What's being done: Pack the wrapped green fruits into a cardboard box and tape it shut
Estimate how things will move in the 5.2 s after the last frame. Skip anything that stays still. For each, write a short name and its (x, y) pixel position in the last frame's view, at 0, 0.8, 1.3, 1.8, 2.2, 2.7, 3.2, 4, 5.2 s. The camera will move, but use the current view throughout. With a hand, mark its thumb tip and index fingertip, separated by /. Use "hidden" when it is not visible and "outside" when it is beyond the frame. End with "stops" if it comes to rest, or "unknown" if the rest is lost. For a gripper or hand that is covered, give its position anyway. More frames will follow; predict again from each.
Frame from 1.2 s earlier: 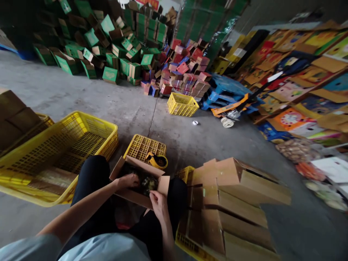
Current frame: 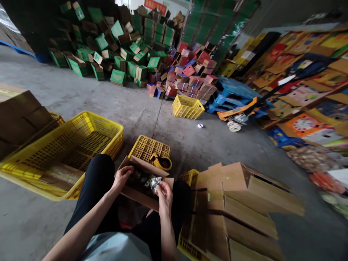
plastic-wrapped green fruit: hidden (137, 175) (148, 181) (146, 181) (150, 181) (154, 180) (154, 180) hidden hidden
left hand: (136, 170)/(135, 168) (135, 179)/(139, 174) (141, 185)/(145, 172) (143, 186)/(145, 176) (134, 178)/(136, 171) (135, 186)/(132, 186) (135, 179)/(135, 180) (141, 175)/(145, 174) (132, 177)/(138, 172)
right hand: (157, 183)/(158, 182) (154, 192)/(151, 192) (152, 181)/(153, 176) (149, 187)/(154, 175) unknown

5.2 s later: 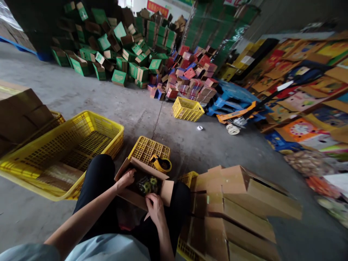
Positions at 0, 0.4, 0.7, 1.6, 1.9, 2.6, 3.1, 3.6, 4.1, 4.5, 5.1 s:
open brown cardboard box: (143, 185) (143, 185) (143, 185) (143, 185) (143, 186) (139, 189) (140, 191) (141, 190) stops
plastic-wrapped green fruit: hidden (138, 174) (146, 182) (146, 180) (150, 184) hidden hidden hidden hidden hidden hidden
left hand: (132, 178)/(138, 173) (134, 176)/(135, 174) (134, 175)/(137, 178) (134, 173)/(134, 166) (132, 180)/(132, 173) (132, 194)/(133, 192) (131, 185)/(133, 183) (126, 184)/(134, 174) (134, 184)/(136, 182) (140, 179)/(142, 176) (138, 189)/(143, 184)
right hand: (149, 197)/(146, 197) (151, 187)/(149, 187) (155, 183)/(150, 179) (150, 183)/(150, 178) (150, 187)/(152, 183) (141, 185)/(142, 179) (144, 192)/(142, 193) (145, 192)/(144, 190) (148, 190)/(149, 180) (135, 197)/(129, 193) unknown

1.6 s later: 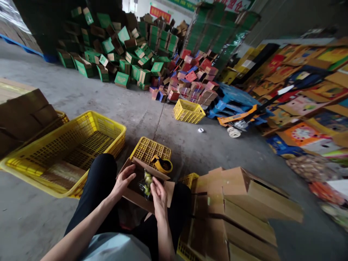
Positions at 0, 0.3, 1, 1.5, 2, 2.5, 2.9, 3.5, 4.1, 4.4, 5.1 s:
left hand: (136, 173)/(135, 166) (133, 180)/(134, 172) (133, 193)/(134, 191) (132, 185)/(135, 183) (127, 183)/(136, 174) (135, 184)/(137, 182) (140, 179)/(143, 176) (139, 189)/(144, 184) (140, 188)/(140, 184) (137, 187)/(138, 185) (135, 183)/(137, 184)
right hand: (152, 183)/(151, 178) (151, 187)/(153, 183) (143, 185)/(143, 178) (145, 192)/(143, 193) (146, 192)/(145, 190) (148, 190)/(149, 180) (136, 196)/(130, 192) unknown

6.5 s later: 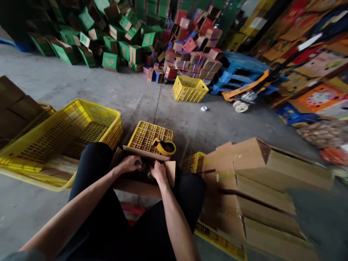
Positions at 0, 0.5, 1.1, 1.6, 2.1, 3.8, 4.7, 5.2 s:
left hand: (139, 167)/(140, 165) (138, 163)/(139, 163) (135, 167)/(134, 161) stops
right hand: (151, 167)/(153, 164) (150, 168)/(148, 162) (152, 167)/(152, 162) (144, 171)/(138, 162) (142, 178)/(138, 177) (141, 167)/(143, 160) (139, 166)/(138, 161) (142, 168)/(135, 164)

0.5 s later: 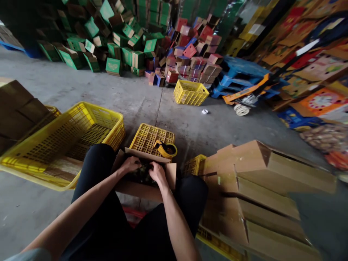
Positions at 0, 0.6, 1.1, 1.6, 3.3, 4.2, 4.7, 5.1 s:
right hand: (152, 170)/(149, 164) (153, 169)/(154, 164) (145, 172)/(140, 164) (144, 179)/(139, 178) (143, 168)/(145, 161) (140, 167)/(139, 163) (144, 169)/(137, 165) (151, 171)/(147, 164)

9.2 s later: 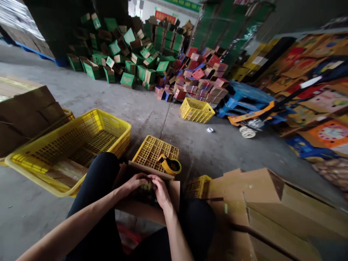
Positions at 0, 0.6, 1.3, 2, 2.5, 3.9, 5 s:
open brown cardboard box: (147, 194) (147, 194) (147, 194) (147, 194) (147, 194) (152, 179) (154, 180)
left hand: (146, 181)/(149, 178) (130, 178)/(134, 172) (130, 185)/(137, 176) (136, 188)/(144, 183) (137, 180)/(145, 176) (129, 171)/(126, 161) (127, 173)/(130, 163)

